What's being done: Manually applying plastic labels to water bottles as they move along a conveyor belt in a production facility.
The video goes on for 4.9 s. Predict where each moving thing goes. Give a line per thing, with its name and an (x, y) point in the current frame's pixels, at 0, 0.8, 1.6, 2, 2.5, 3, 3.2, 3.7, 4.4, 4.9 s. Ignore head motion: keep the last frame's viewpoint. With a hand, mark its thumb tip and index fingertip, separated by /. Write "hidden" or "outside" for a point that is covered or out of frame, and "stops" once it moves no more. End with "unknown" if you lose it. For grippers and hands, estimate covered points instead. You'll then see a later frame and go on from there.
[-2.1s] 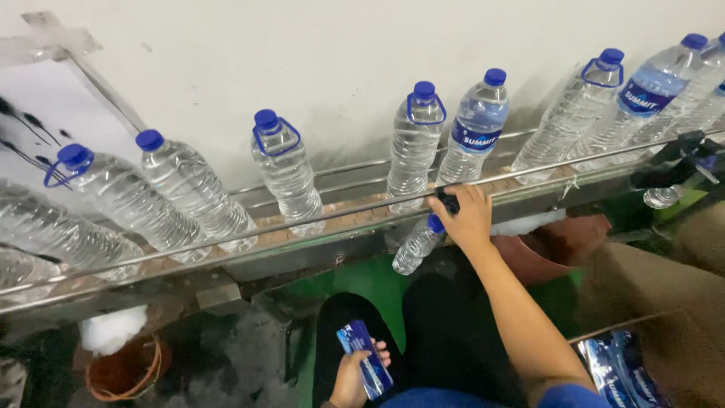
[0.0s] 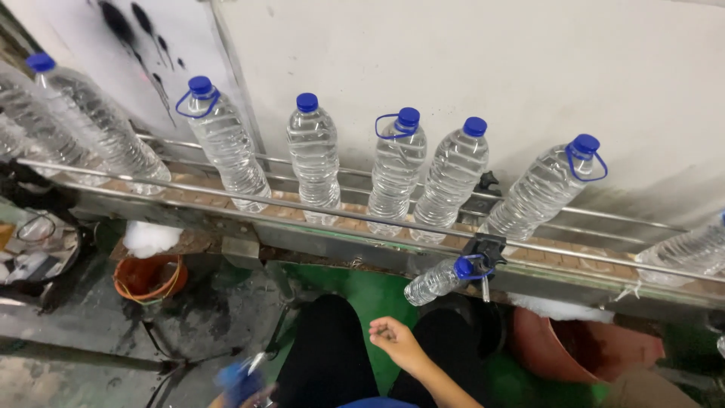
stack of blue plastic labels: (240, 380) (384, 336) (386, 329) (376, 311) (388, 345) (428, 338) (415, 337) (399, 302) (362, 292) (352, 289)
blue Summit sleeve label: hidden (528, 172) (560, 177) outside outside outside outside outside hidden hidden
blue Summit sleeve label: hidden hidden hidden hidden (617, 121) (604, 163) (613, 181) (714, 217) stops
blue Summit sleeve label: hidden hidden hidden hidden hidden hidden hidden hidden (389, 293) (391, 313)
left hand: (284, 378)/(286, 364) (397, 328)/(405, 319) (404, 326)/(399, 316) (393, 305)/(391, 299) (400, 336)/(406, 325) (441, 335)/(437, 327) (430, 329)/(426, 319) (414, 295)/(411, 289) (378, 291)/(376, 278) (373, 291)/(372, 287)
right hand: (371, 336)/(368, 326) (492, 209)/(494, 203) (521, 183)/(615, 166) (408, 303)/(409, 288) (489, 163)/(491, 156) (507, 182)/(572, 113) (516, 190)/(598, 144) (431, 298)/(442, 277) (392, 301)/(406, 309) (402, 316)/(410, 325)

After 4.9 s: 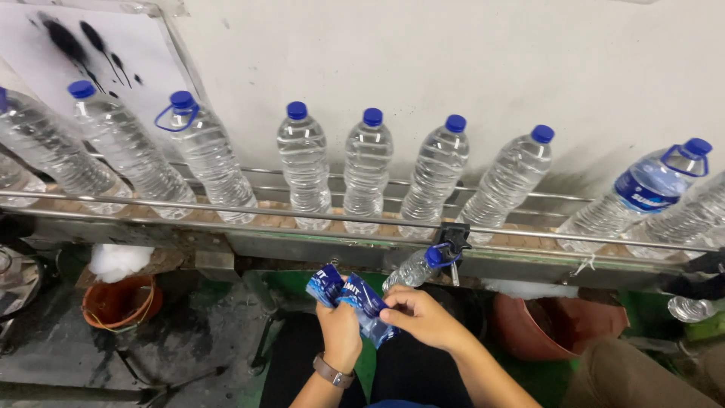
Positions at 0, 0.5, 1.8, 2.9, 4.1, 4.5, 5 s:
stack of blue plastic labels: (331, 290) (352, 299) (373, 314) (353, 309) (365, 319) (368, 327) (356, 313)
blue Summit sleeve label: (368, 308) (394, 311) (477, 165) (693, 195) (693, 195) (693, 195) hidden
blue Summit sleeve label: hidden hidden hidden (397, 148) (607, 192) stops
blue Summit sleeve label: hidden hidden hidden hidden (427, 152) (471, 159) (523, 181)
left hand: (352, 290)/(351, 287) (374, 294)/(376, 296) (387, 305)/(379, 296) (365, 299)/(360, 291) (378, 310)/(376, 304) (379, 317)/(375, 311) (366, 301)/(364, 297)
right hand: (381, 311)/(390, 319) (386, 301)/(380, 297) (448, 186)/(523, 137) (383, 169)/(427, 118) (415, 172)/(428, 122) (450, 172)/(517, 132) (386, 292)/(398, 279)

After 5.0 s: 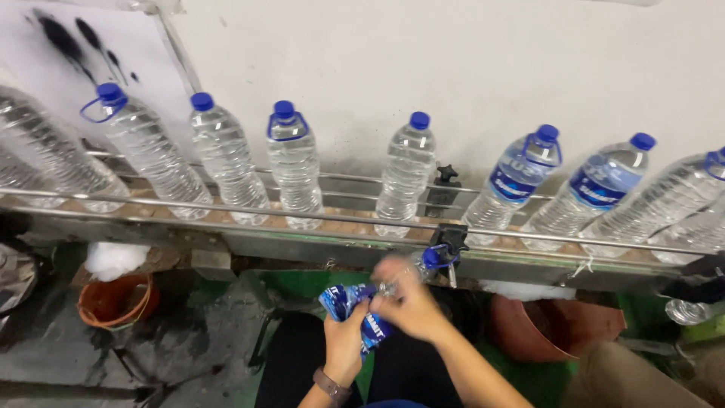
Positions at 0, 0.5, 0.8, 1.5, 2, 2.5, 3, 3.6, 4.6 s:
stack of blue plastic labels: (356, 313) (354, 325) (359, 332) (350, 327) (345, 335) (351, 334) (355, 337) (339, 336) (356, 342)
blue Summit sleeve label: hidden (330, 118) (328, 148) (481, 188) (481, 188) (481, 188) (481, 188) (481, 188) hidden
blue Summit sleeve label: hidden hidden hidden hidden (372, 266) (378, 136) (436, 171) (490, 174) (490, 174)
blue Summit sleeve label: hidden hidden hidden hidden hidden hidden hidden (331, 299) (415, 160)
left hand: (366, 300)/(364, 297) (360, 315)/(360, 306) (369, 322)/(366, 316) (357, 320)/(353, 316) (352, 315)/(356, 323) (361, 327)/(357, 320) (368, 331)/(362, 324) (344, 317)/(349, 321) (362, 335)/(360, 329)
right hand: (386, 292)/(398, 279) (352, 144)/(353, 132) (349, 163)/(359, 110) (401, 218)/(454, 182) (377, 269)/(373, 260) (373, 162)/(403, 90) (413, 194)/(469, 146) (348, 296)/(355, 300) (395, 169)/(453, 120)

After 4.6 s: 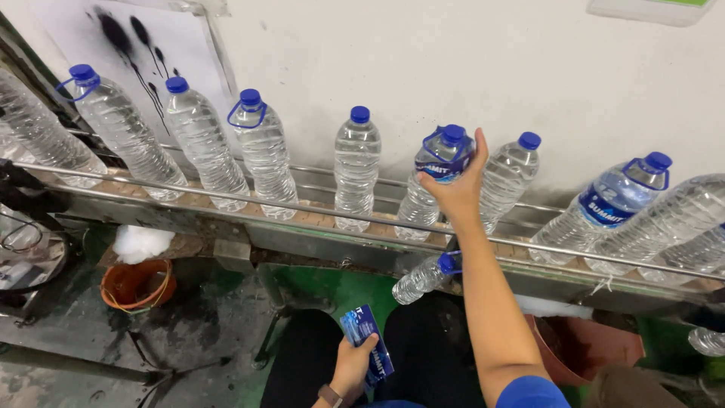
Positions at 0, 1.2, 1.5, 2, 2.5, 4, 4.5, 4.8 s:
blue Summit sleeve label: (444, 159) (553, 190) (553, 190) (553, 190) (553, 190) hidden hidden hidden
blue Summit sleeve label: hidden (422, 178) (392, 132) (452, 153) (658, 199) stops
blue Summit sleeve label: hidden hidden hidden hidden hidden (483, 177) (541, 186) (541, 186)
left hand: (374, 335)/(371, 329) (364, 323)/(368, 325) (373, 336)/(371, 330) (372, 338)/(368, 332) (370, 330)/(366, 328) (382, 340)/(375, 332) (365, 344)/(362, 335) (363, 333)/(361, 331)
right hand: (418, 172)/(477, 128) (411, 205)/(410, 193) (386, 154)/(394, 129) (431, 169)/(490, 117) (410, 270)/(437, 242) (455, 193)/(531, 155) (375, 334)/(388, 306) (363, 337)/(364, 314)

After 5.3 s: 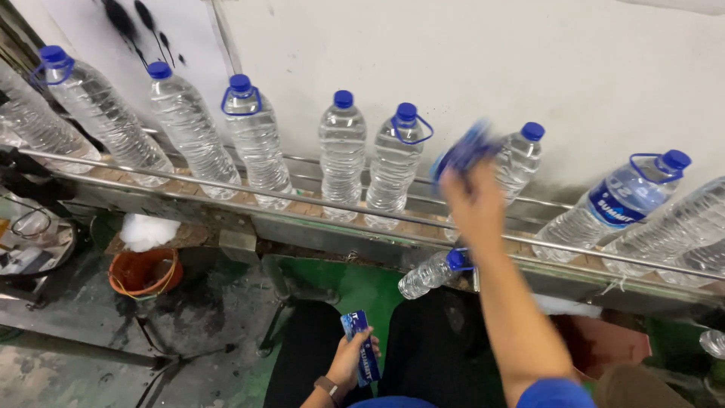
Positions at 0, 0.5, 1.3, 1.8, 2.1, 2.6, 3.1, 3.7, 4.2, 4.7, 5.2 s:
stack of blue plastic labels: (360, 346) (359, 340) (360, 318) (378, 341) (370, 336) (367, 336) (356, 337) (371, 338) (361, 344) stops
blue Summit sleeve label: (464, 156) (452, 152) (575, 183) (575, 183) (575, 183) (575, 183) (575, 183) (575, 183) hidden hidden hidden
blue Summit sleeve label: hidden hidden (383, 310) (457, 123) (489, 150) (525, 175) (610, 192) stops
blue Summit sleeve label: hidden hidden hidden hidden hidden hidden (371, 316) (438, 138) (498, 157) (535, 171) (579, 192)
left hand: (368, 331)/(372, 329) (368, 335)/(363, 327) (371, 302)/(374, 299) (388, 330)/(390, 326) (382, 329)/(377, 323) (381, 330)/(375, 322) (358, 318)/(367, 319) (384, 332)/(383, 328) (368, 337)/(363, 332) (367, 337)/(364, 335) (368, 328)/(369, 327)
right hand: (433, 187)/(434, 175) (464, 145)/(506, 105) (374, 312)/(377, 302) (424, 146)/(439, 135) (450, 160)/(489, 106) (471, 190)/(548, 158) (374, 321)/(368, 318) (419, 160)/(430, 110) (469, 168)/(554, 129) (510, 183)/(598, 151) (374, 334)/(377, 319)

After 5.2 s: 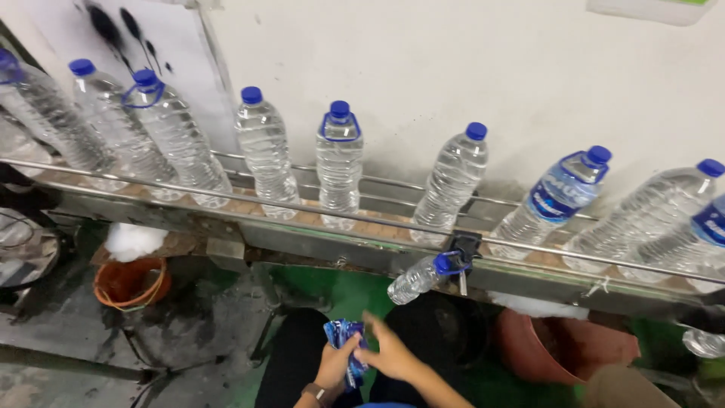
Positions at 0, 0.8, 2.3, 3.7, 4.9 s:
blue Summit sleeve label: hidden (423, 143) (568, 191) (568, 191) hidden
blue Summit sleeve label: hidden hidden (434, 120) (520, 185) (520, 185)
blue Summit sleeve label: hidden hidden hidden (366, 330) (508, 184)
right hand: (364, 340)/(366, 324) (407, 171)/(420, 119) (419, 151)/(424, 143) (367, 332)/(365, 332) (476, 199)/(556, 169)

